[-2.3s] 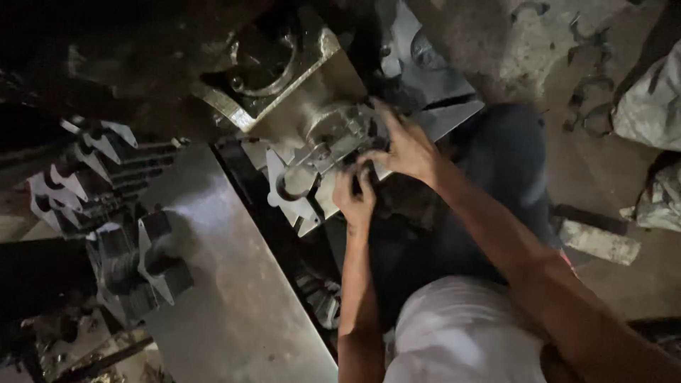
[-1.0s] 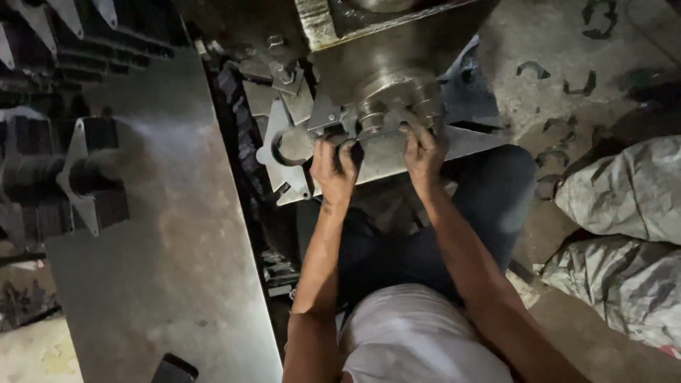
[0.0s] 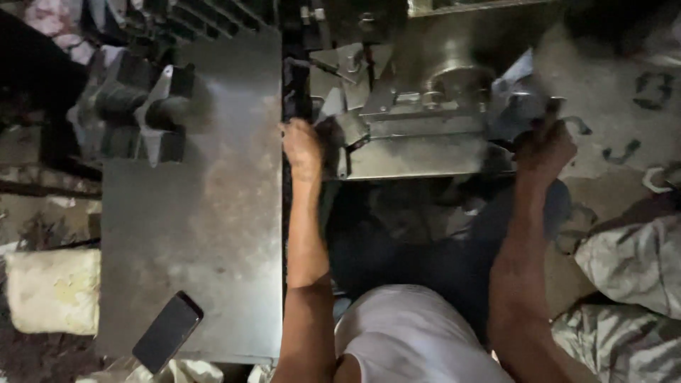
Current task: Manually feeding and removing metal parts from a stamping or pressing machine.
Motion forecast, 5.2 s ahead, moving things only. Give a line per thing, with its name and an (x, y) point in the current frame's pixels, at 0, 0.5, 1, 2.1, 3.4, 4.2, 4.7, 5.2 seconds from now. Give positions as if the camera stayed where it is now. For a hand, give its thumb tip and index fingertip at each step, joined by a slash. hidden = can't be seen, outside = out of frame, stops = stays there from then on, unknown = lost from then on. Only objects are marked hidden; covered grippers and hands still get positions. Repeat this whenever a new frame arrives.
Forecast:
notched metal bracket plate: (323, 126) (333, 128) (382, 142) (405, 128) (415, 115) (419, 128) (547, 111) hidden
notched metal bracket plate: hidden hidden (313, 137) (313, 137) (313, 137) (313, 137) (310, 134) (375, 145)
left hand: (304, 130)/(301, 131) (325, 132)/(312, 134) (378, 149)/(376, 162) (397, 149)/(398, 143) (389, 148)/(375, 129) (379, 144)/(371, 135) (297, 136)/(294, 142) (374, 151)/(374, 162)
right hand: (528, 131)/(532, 138) (403, 186)/(400, 200) (404, 167)/(400, 186) (417, 171)/(408, 169) (436, 153)/(440, 134) (439, 141)/(455, 129) (531, 122)/(530, 119) (403, 178)/(397, 192)

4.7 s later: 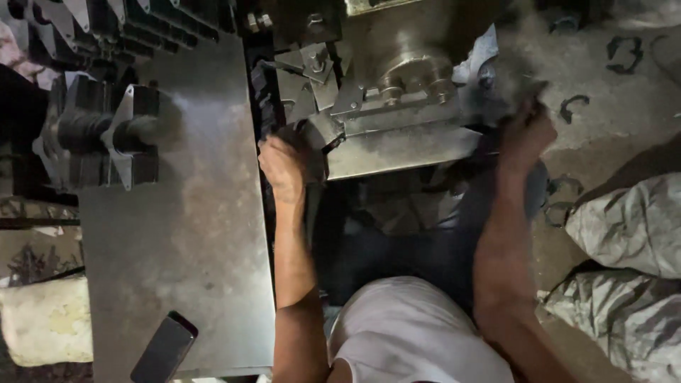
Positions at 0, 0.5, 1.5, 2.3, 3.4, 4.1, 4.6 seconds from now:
notched metal bracket plate: (296, 136) (364, 143) (388, 129) (402, 123) (397, 117) (410, 129) (482, 115)
left hand: (283, 139)/(280, 146) (363, 150)/(364, 160) (376, 150)/(371, 132) (389, 155)/(387, 154) (379, 149)/(360, 128) (372, 144)/(369, 135) (278, 140)/(274, 146)
right hand: (517, 109)/(515, 106) (395, 175)/(389, 189) (423, 139)/(408, 147) (410, 157)/(404, 147) (422, 150)/(428, 131) (428, 143)/(433, 135) (495, 125)/(489, 125)

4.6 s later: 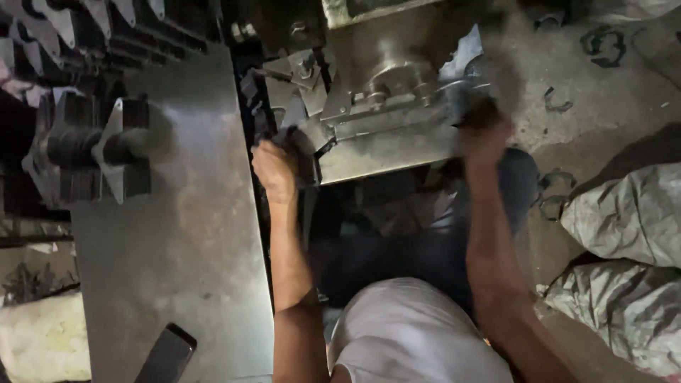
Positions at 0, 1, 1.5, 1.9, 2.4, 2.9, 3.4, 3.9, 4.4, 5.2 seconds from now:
notched metal bracket plate: (287, 144) (363, 140) (392, 120) (372, 143) (381, 128) (378, 124) (428, 95) (391, 108) (398, 113) (392, 103)
left hand: (274, 146)/(271, 153) (359, 162)/(354, 161) (367, 147)/(363, 126) (352, 138)/(351, 134) (378, 146)/(380, 138) (384, 144)/(381, 140) (409, 127)/(422, 107) (372, 140)/(364, 126) (362, 128)/(362, 127) (281, 133)/(269, 128)
right hand: (490, 113)/(484, 114) (386, 161)/(390, 177) (432, 136)/(422, 137) (426, 148)/(424, 154) (399, 161)/(395, 149) (388, 158)/(386, 143) (416, 137)/(429, 121) (424, 147)/(427, 130) (425, 126)/(421, 114) (421, 110)/(426, 102)

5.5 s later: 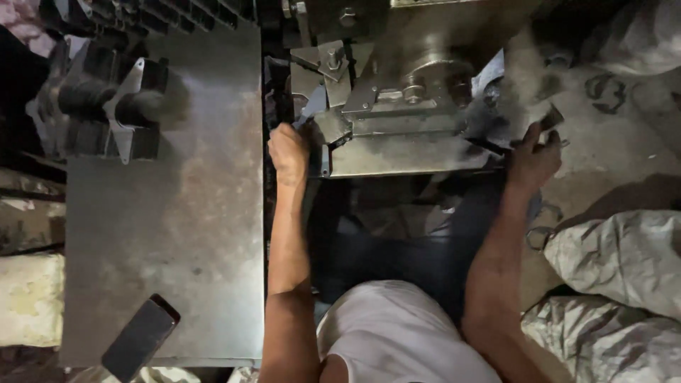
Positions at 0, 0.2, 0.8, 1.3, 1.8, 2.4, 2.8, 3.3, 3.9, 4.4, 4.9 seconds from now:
notched metal bracket plate: (302, 121) (300, 126) (370, 144) (373, 137) (395, 119) (392, 116) (394, 128) (399, 124) (418, 108) (419, 119) (415, 122)
left hand: (289, 126)/(289, 133) (290, 125)/(291, 132) (370, 148)/(365, 160) (369, 153)/(366, 154) (380, 137)/(376, 119) (380, 140)/(384, 132) (395, 153)/(399, 144) (396, 152)/(395, 147) (400, 134)/(389, 109) (379, 141)/(382, 139) (382, 141)/(384, 140)
right hand: (533, 123)/(535, 126) (458, 160)/(459, 166) (395, 171)/(388, 183) (399, 159)/(396, 168) (422, 140)/(407, 144) (400, 158)/(396, 151) (406, 166)/(406, 148) (410, 144)/(427, 117) (435, 148)/(453, 126) (442, 139)/(441, 123) (441, 136)/(443, 123)

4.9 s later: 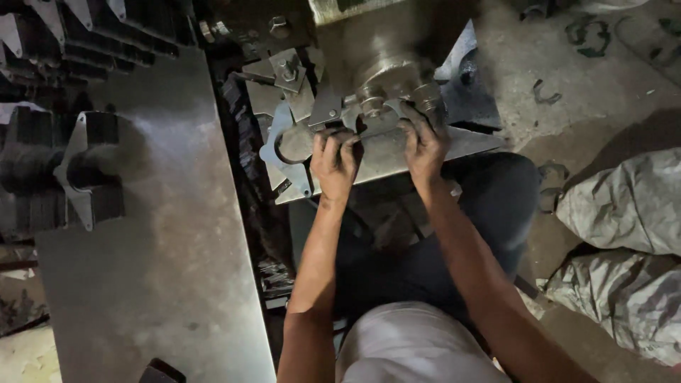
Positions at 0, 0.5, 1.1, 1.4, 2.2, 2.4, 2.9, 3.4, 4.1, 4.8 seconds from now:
notched metal bracket plate: (269, 152) (264, 140) (328, 153) (339, 145) (335, 142) (333, 138) (342, 140) (373, 123) (371, 128) (369, 114)
left hand: (348, 139)/(350, 137) (270, 150)/(249, 144) (325, 158)/(311, 157) (343, 151)/(343, 160) (343, 166)/(338, 169) (333, 169)/(323, 160) (325, 137)/(323, 129) (361, 155)/(362, 154) (394, 146)/(409, 124) (342, 151)/(343, 148)
right hand: (407, 122)/(407, 108) (391, 124)/(399, 114) (417, 158)/(417, 156) (370, 164)/(369, 175) (361, 151)/(358, 163) (382, 141)/(377, 156) (401, 128)/(386, 123) (390, 158)/(384, 143) (418, 146)/(425, 129) (407, 144)/(405, 127)

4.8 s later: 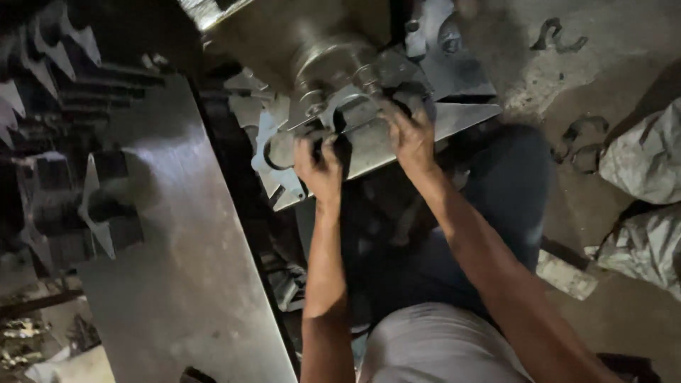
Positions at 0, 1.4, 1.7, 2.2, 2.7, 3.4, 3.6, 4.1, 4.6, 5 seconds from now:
notched metal bracket plate: (343, 102) (508, 44) hidden hidden hidden hidden hidden hidden hidden hidden
notched metal bracket plate: (261, 161) (246, 176) (281, 168) (320, 155) (326, 156) (342, 138) (338, 132) (343, 138) (339, 126) (332, 123)
left hand: (326, 143)/(326, 140) (258, 177)/(237, 180) (287, 178)/(270, 174) (324, 165)/(327, 168) (329, 182)/(313, 177) (327, 157)/(325, 150) (341, 167)/(343, 159) (348, 172)/(345, 160) (341, 141)/(329, 132) (321, 165)/(315, 160)
right hand: (390, 123)/(382, 107) (494, 68)/(512, 62) (399, 152)/(399, 146) (352, 162)/(353, 176) (376, 156)/(362, 145) (367, 170)/(359, 172) (360, 162)/(352, 155) (356, 157)/(382, 107) (371, 148)/(376, 119) (382, 140)/(372, 127)

